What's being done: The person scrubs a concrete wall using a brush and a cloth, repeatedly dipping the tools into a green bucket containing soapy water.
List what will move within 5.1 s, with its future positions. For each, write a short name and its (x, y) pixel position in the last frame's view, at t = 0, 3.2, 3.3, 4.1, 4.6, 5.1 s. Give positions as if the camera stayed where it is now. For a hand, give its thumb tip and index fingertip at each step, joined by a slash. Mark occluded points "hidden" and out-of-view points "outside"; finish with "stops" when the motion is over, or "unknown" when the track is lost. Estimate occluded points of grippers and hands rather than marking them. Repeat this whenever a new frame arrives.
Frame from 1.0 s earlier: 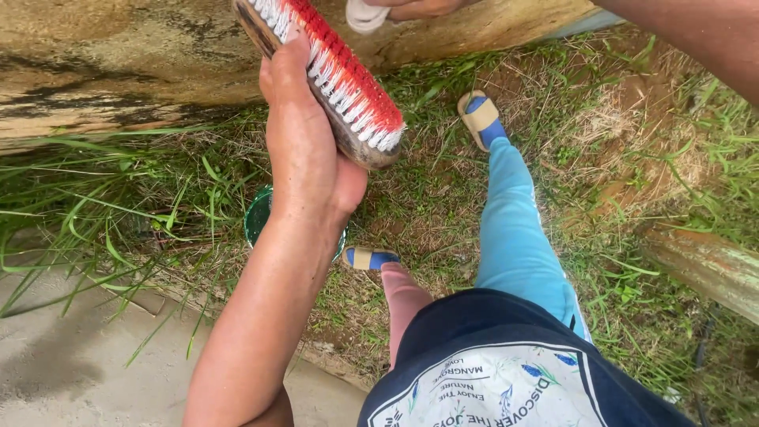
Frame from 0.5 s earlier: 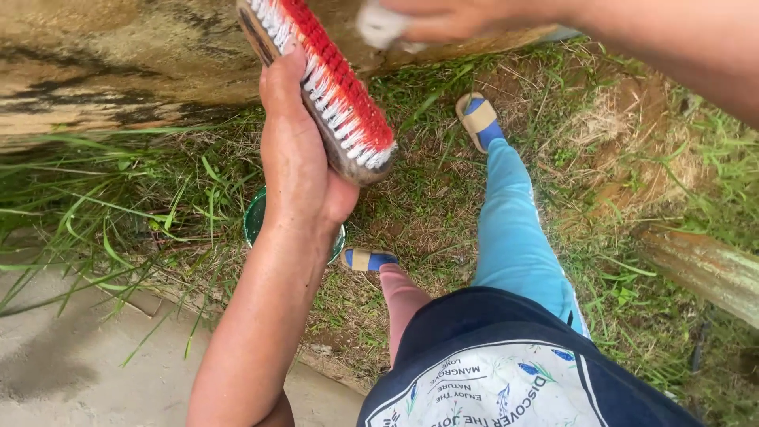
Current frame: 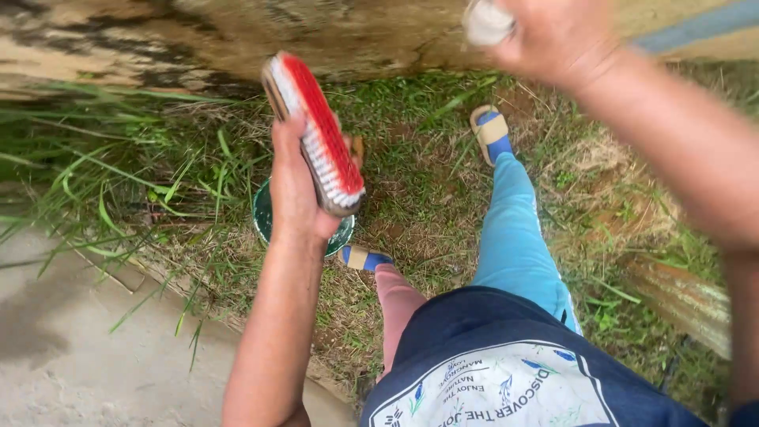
scrub brush with red and white bristles: (314, 133) (161, 173) (221, 199) (278, 210) (304, 215) hidden
white cloth: (487, 23) (54, 138) (188, 179) (296, 198) (335, 205) outside
left hand: (293, 114)/(317, 114) (125, 182)/(116, 167) (197, 209)/(194, 195) (359, 198)/(358, 202) (295, 214)/(283, 208) outside
right hand: (454, 50)/(459, 26) outside/(14, 108) (140, 183)/(161, 166) (366, 188)/(373, 175) (305, 183)/(309, 195) outside

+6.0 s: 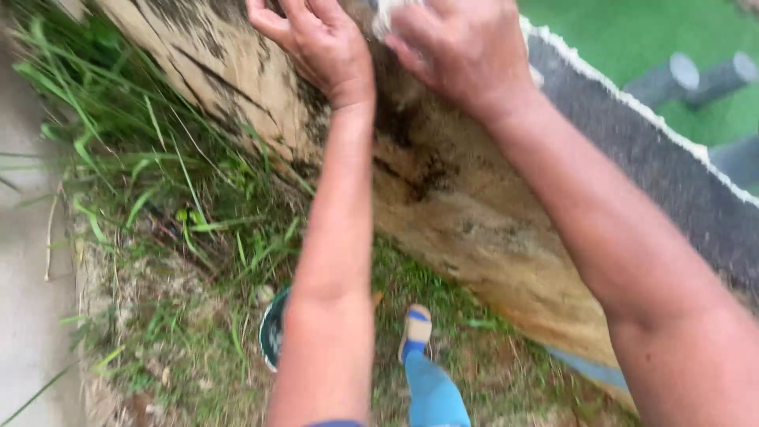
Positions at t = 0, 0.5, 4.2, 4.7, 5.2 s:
scrub brush with red and white bristles: hidden outside (366, 94) (335, 109) (388, 127)
white cloth: (394, 17) (477, 15) hidden hidden hidden
left hand: (332, 9)/outside (342, 54)/(306, 28) (382, 108)/(358, 86) (351, 129)/(323, 108) (411, 148)/(377, 129)
right hand: (400, 39)/(417, 32) (362, 3)/outside unknown

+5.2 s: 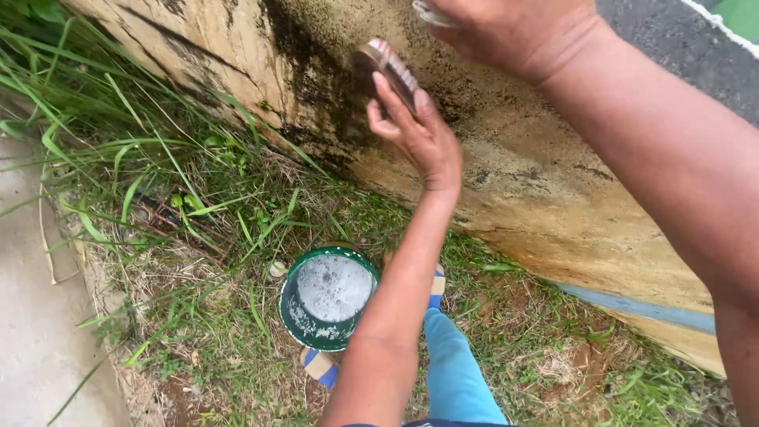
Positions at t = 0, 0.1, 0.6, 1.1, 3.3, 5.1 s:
scrub brush with red and white bristles: (391, 76) (415, 86) (394, 72) (412, 74) (255, 11) (307, 287)
white cloth: hidden (422, 9) outside outside (459, 13) (284, 191)
left hand: (421, 98)/(380, 80) (444, 103)/(401, 86) (399, 87)/(359, 80) (417, 82)/(368, 72) (288, 41)/(246, 28) (319, 292)/(296, 287)

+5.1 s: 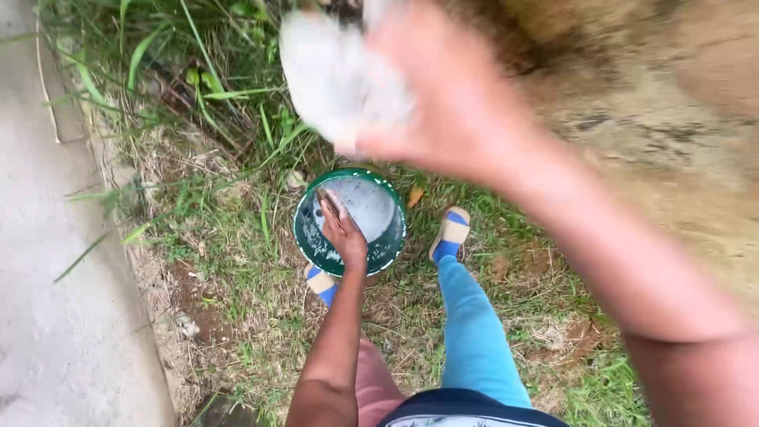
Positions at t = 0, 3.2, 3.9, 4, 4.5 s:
scrub brush with red and white bristles: (331, 208) (565, 98) (605, 107) (589, 128) (561, 65)
white cloth: (342, 81) hidden (731, 106) (718, 100) (706, 82)
left hand: (344, 216)/(320, 205) (574, 114)/(524, 91) (617, 138)/(558, 115) (606, 136)/(580, 114) (549, 80)/(502, 58)

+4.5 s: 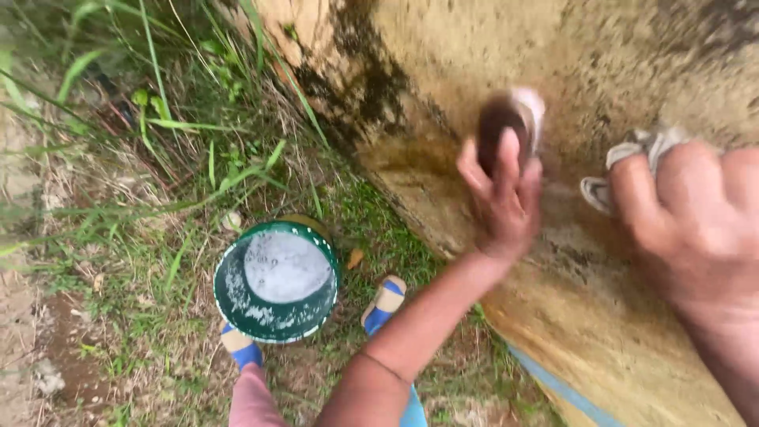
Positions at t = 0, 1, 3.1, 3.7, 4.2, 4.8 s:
scrub brush with red and white bristles: (510, 128) (338, 212) outside outside outside outside
white cloth: (629, 160) (519, 191) outside outside outside outside
left hand: (499, 141)/(459, 111) (334, 198)/(312, 172) outside outside outside outside
right hand: (633, 173)/(654, 191) (491, 197)/(519, 207) outside outside outside outside

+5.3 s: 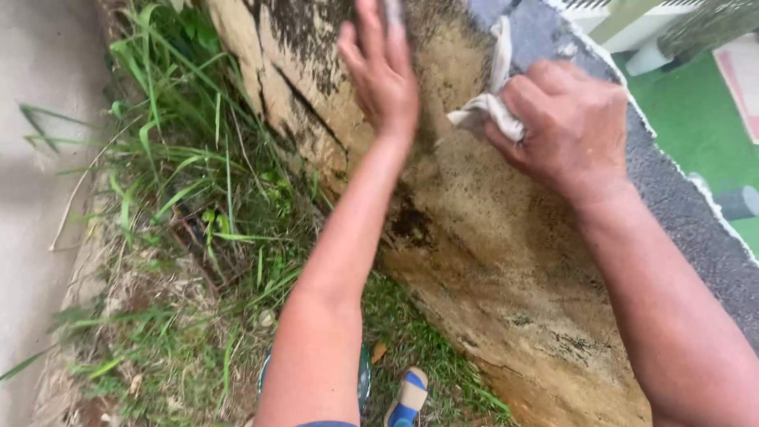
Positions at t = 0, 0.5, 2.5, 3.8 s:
scrub brush with red and white bristles: (390, 17) (373, 35) (344, 185) (316, 336)
white cloth: (492, 104) (496, 106) hidden (331, 352)
left hand: (404, 38)/(373, 3) (405, 62)/(368, 31) (355, 208)/(336, 187) (313, 328)/(308, 320)
right hand: (469, 104)/(524, 105) (485, 103)/(529, 110) unknown

